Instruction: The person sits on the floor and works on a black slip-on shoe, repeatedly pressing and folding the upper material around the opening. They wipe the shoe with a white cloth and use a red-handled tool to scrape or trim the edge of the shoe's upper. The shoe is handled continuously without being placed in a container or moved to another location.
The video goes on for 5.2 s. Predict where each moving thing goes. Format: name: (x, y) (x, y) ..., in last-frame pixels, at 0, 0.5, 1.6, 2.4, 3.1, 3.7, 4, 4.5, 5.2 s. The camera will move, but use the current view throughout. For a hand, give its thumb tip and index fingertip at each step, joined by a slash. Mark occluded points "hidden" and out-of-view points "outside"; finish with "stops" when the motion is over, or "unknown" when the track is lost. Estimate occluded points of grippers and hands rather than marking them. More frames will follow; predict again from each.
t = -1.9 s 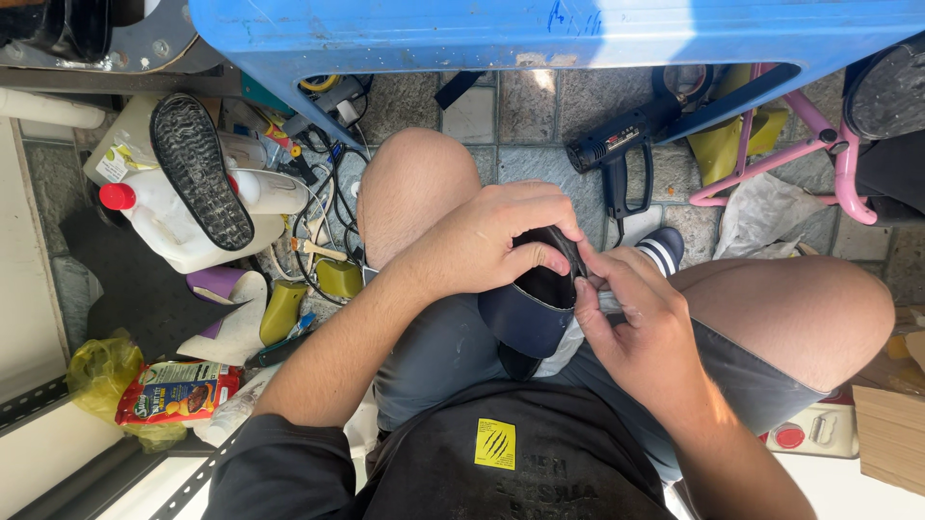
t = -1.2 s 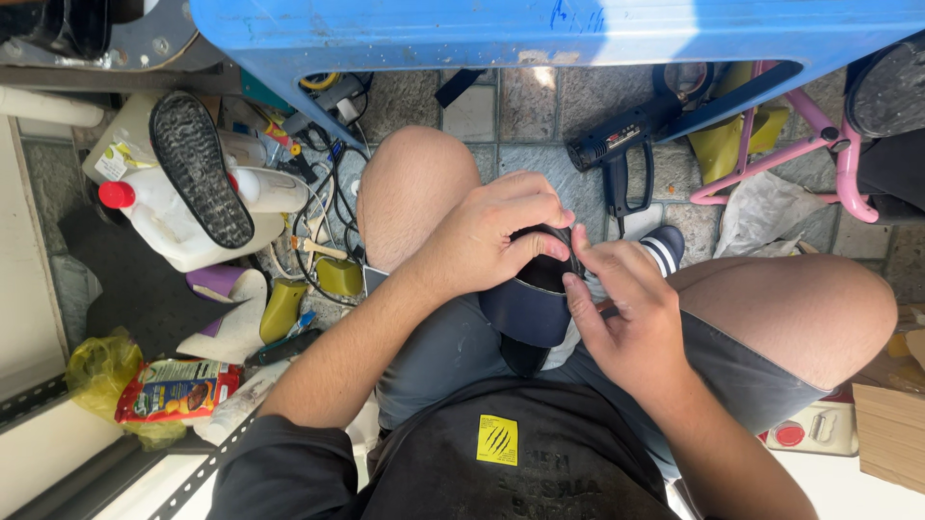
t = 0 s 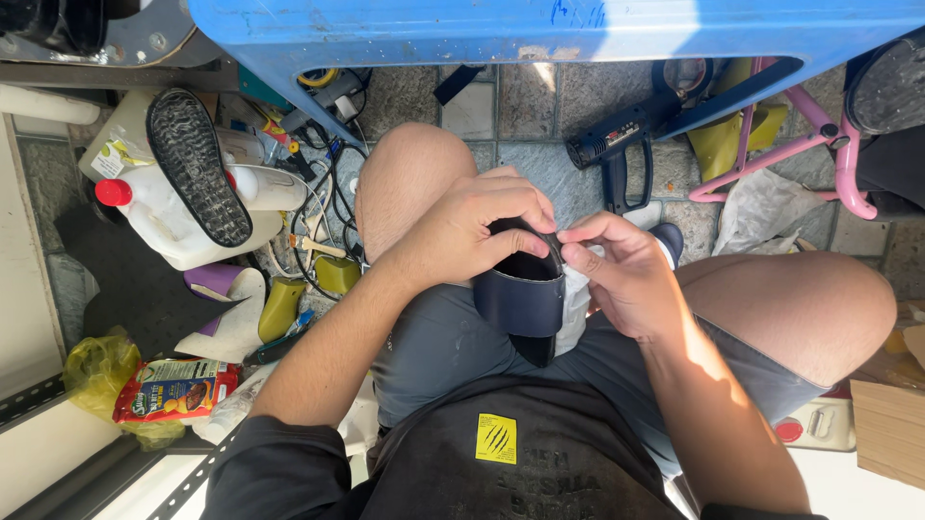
black slide sandal with navy strap: (523, 293) (522, 289) (459, 258) (462, 244) (481, 243) (475, 229) (473, 201) (467, 187) (465, 182)
white cloth: (575, 306) (575, 301) (564, 194) (528, 296) (525, 309) (522, 310) (530, 277) (531, 262) (529, 275)
left hand: (545, 252)/(540, 231) (540, 249)/(553, 231) (484, 274)/(446, 212) (488, 264)/(481, 235) (507, 266)/(485, 245) (501, 238)/(488, 211) (494, 203)/(472, 181) (496, 275)/(466, 281) (487, 222)/(474, 196)
right hand: (571, 249)/(572, 236) (562, 256)/(563, 243) (526, 264)/(554, 268) (499, 242)/(498, 212) (509, 256)/(510, 224) (519, 260)/(507, 193) (505, 255)/(521, 235) (507, 246)/(531, 258) (507, 299)/(540, 319)

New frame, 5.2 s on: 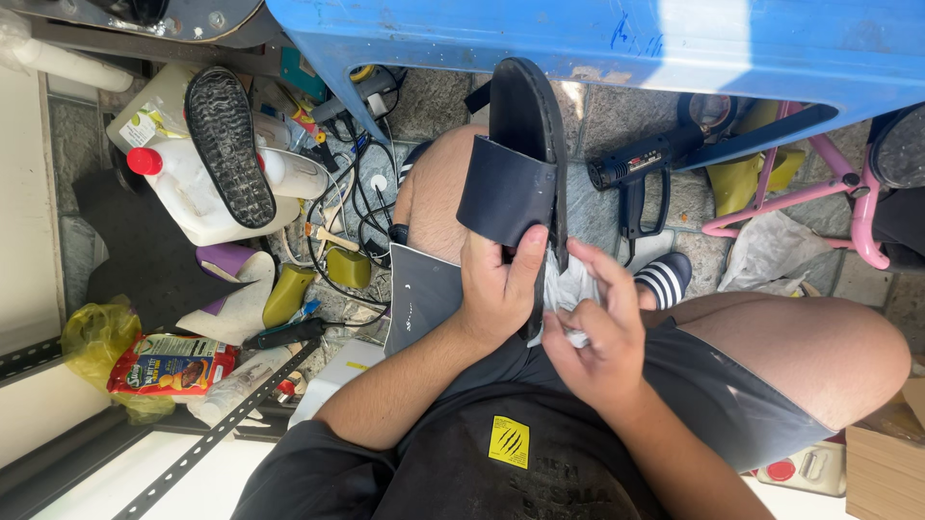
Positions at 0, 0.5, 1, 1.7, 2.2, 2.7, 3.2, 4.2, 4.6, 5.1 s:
black slide sandal with navy strap: (520, 191) (526, 192) (534, 196) (533, 197) (529, 199) (542, 209) (551, 214) (479, 157) (476, 190) (491, 219)
white cloth: (572, 289) (574, 288) (577, 290) (580, 296) (583, 293) (579, 302) (581, 306) (550, 277) (575, 255) (601, 234)
left hand: (538, 233)/(526, 205) (550, 242)/(537, 208) (572, 239)/(559, 212) (563, 250)/(547, 219) (566, 255)/(553, 220) (577, 269)/(570, 249) (585, 275)/(579, 253) (505, 230)/(489, 190) (528, 345)/(504, 274) (526, 261)/(525, 194)
right hand: (547, 310)/(579, 333) (563, 259)/(576, 221) (582, 247)/(583, 227) (572, 238)/(576, 240) (574, 230)/(581, 127) (611, 181)/(571, 162) (597, 187)/(568, 101) (522, 291)/(539, 224) (543, 267)/(554, 211) (544, 264)/(587, 275)

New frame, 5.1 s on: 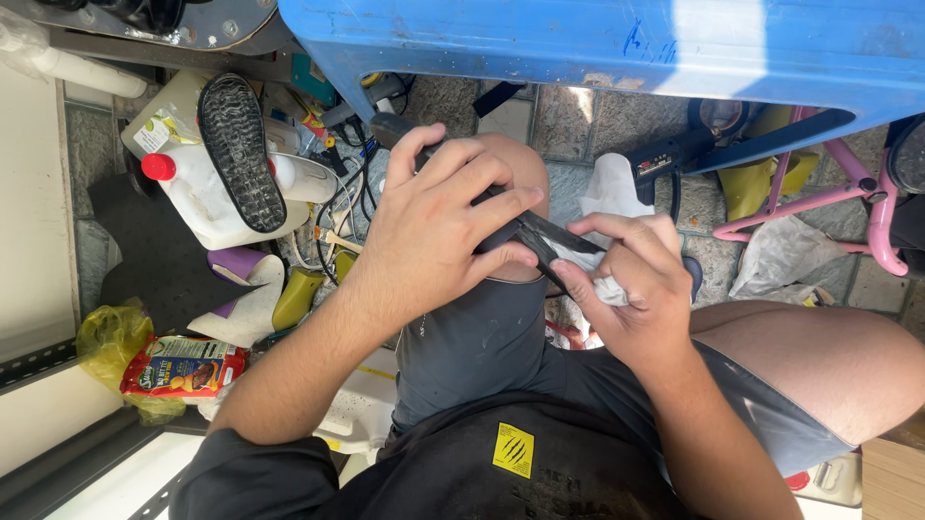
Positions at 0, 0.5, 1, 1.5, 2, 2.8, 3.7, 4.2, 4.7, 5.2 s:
black slide sandal with navy strap: (499, 224) (494, 230) (497, 230) (498, 235) (502, 235) (504, 225) (492, 219) (497, 234) (518, 247) (521, 272)
white cloth: (610, 238) (618, 280) (624, 261) (644, 240) (628, 228) (656, 258) (613, 265) (604, 297) (621, 287) (672, 309)
left hand: (534, 265)/(533, 198) (526, 259)/(511, 206) (537, 255)/(525, 206) (533, 253)/(516, 219) (531, 254)/(520, 220) (522, 240)/(504, 228) (502, 227)/(513, 205) (493, 231)/(503, 209) (509, 230)/(519, 203) (522, 260)/(536, 240)
right hand: (552, 269)/(595, 279) (602, 262)/(605, 225) (568, 241)/(567, 215) (570, 232)/(563, 230) (562, 245)/(563, 236) (547, 254)/(550, 223) (607, 235)/(621, 233) (619, 271)/(617, 270) (619, 268)/(636, 255) (693, 287)/(682, 283)

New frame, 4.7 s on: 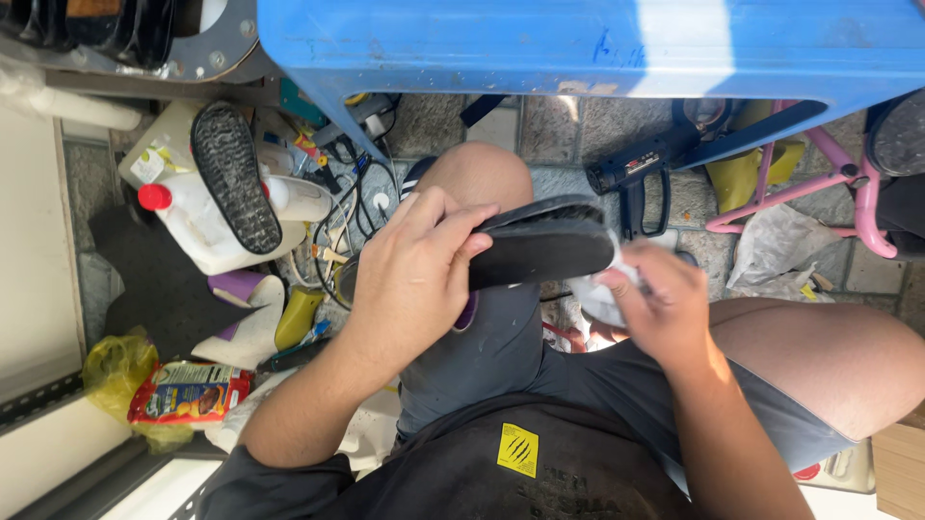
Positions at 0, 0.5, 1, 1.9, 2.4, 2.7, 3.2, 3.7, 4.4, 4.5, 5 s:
black slide sandal with navy strap: (494, 257) (501, 281) (498, 282) (624, 270) (614, 270) (609, 268) (611, 267) (623, 259) (630, 247) (628, 249) (582, 267)
white cloth: (604, 289) (657, 308) (678, 312) (708, 246) (675, 234) (663, 234) (658, 230) (672, 233) (680, 228) (673, 227) (686, 248)
left hand: (484, 242)/(492, 215) (501, 269)/(514, 249) (494, 264)/(506, 241) (632, 296)/(640, 215) (623, 288)/(638, 229) (614, 290)/(631, 224) (614, 291)/(631, 224) (610, 286)/(621, 205) (627, 281)/(619, 206) (629, 282)/(619, 215) (582, 263)/(558, 228)
right hand: (601, 270)/(617, 256) (676, 285)/(664, 281) (720, 288)/(703, 275) (677, 259)/(731, 237) (648, 254)/(693, 232) (640, 251)/(685, 233) (636, 259)/(685, 235) (642, 250)/(698, 239) (643, 245)/(694, 244) (638, 247)/(681, 243) (758, 214)/(757, 226)

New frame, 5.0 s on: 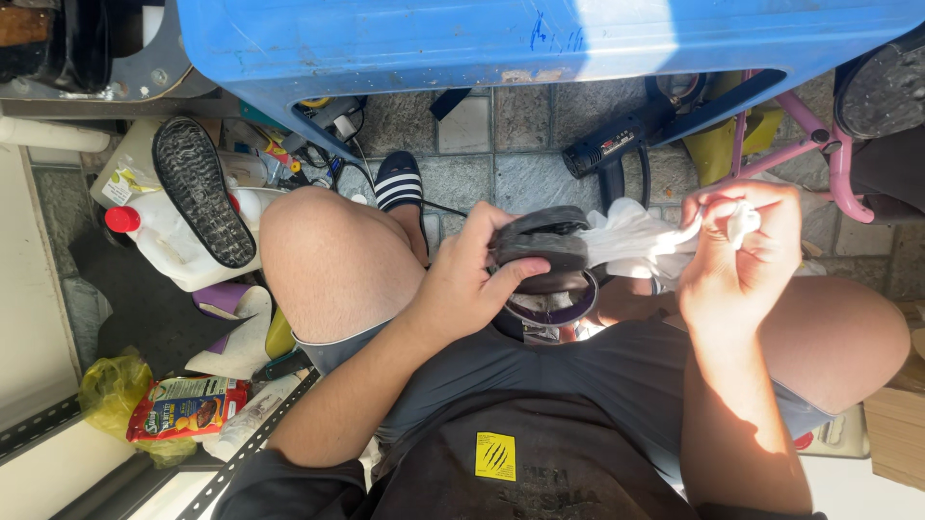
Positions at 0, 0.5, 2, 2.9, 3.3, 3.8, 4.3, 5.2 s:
black slide sandal with navy strap: (543, 267) (523, 319) (542, 327) (527, 313) stops
white cloth: (643, 240) (594, 297) (696, 251) (637, 183) stops
left hand: (542, 263)/(517, 230) (552, 289)/(541, 237) (587, 273)/(585, 265) (557, 256)/(558, 251) (561, 260)/(556, 252) (566, 265)/(558, 257) (564, 259)/(564, 248) (542, 276)/(557, 270)
right hand: (711, 200)/(712, 211) (564, 308)/(566, 259) (739, 218)/(745, 210) (532, 309)/(537, 271) (531, 308)/(535, 275) (532, 303)/(539, 285) (540, 296)/(537, 276) (543, 298)/(547, 296)

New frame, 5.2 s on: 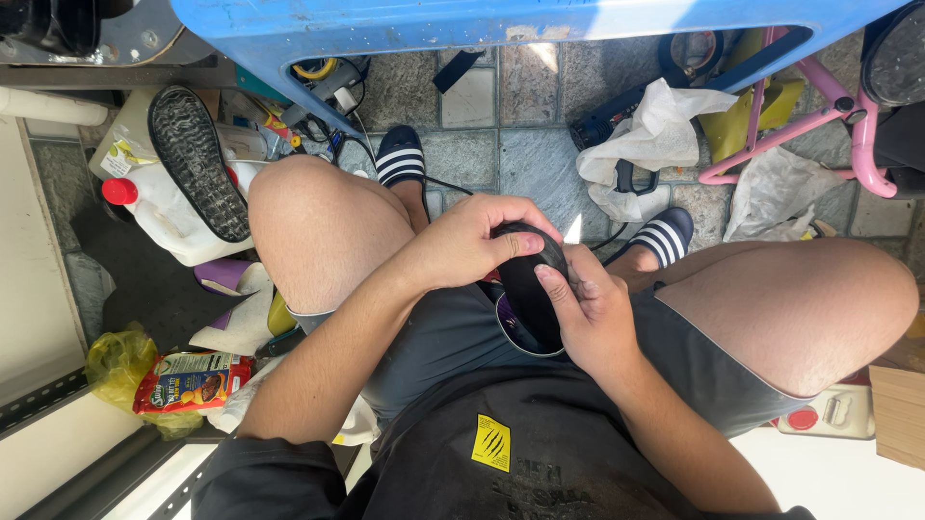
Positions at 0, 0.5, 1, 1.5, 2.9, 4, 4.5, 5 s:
black slide sandal with navy strap: (529, 289) (538, 292) (566, 259) (572, 272) (549, 331) stops
left hand: (542, 245)/(558, 238) (554, 240)/(564, 228) (560, 269)/(581, 225) (571, 285)/(594, 252) (546, 324)/(563, 270) (558, 349)/(538, 286) (555, 348)/(544, 293) (561, 326)/(529, 292)
right hand: (542, 268)/(547, 267) (558, 266)/(561, 258) (607, 282)/(607, 241) (603, 294)/(614, 257) (568, 306)/(581, 253) (582, 324)/(598, 273) (591, 327)/(609, 279) (579, 326)/(610, 281)

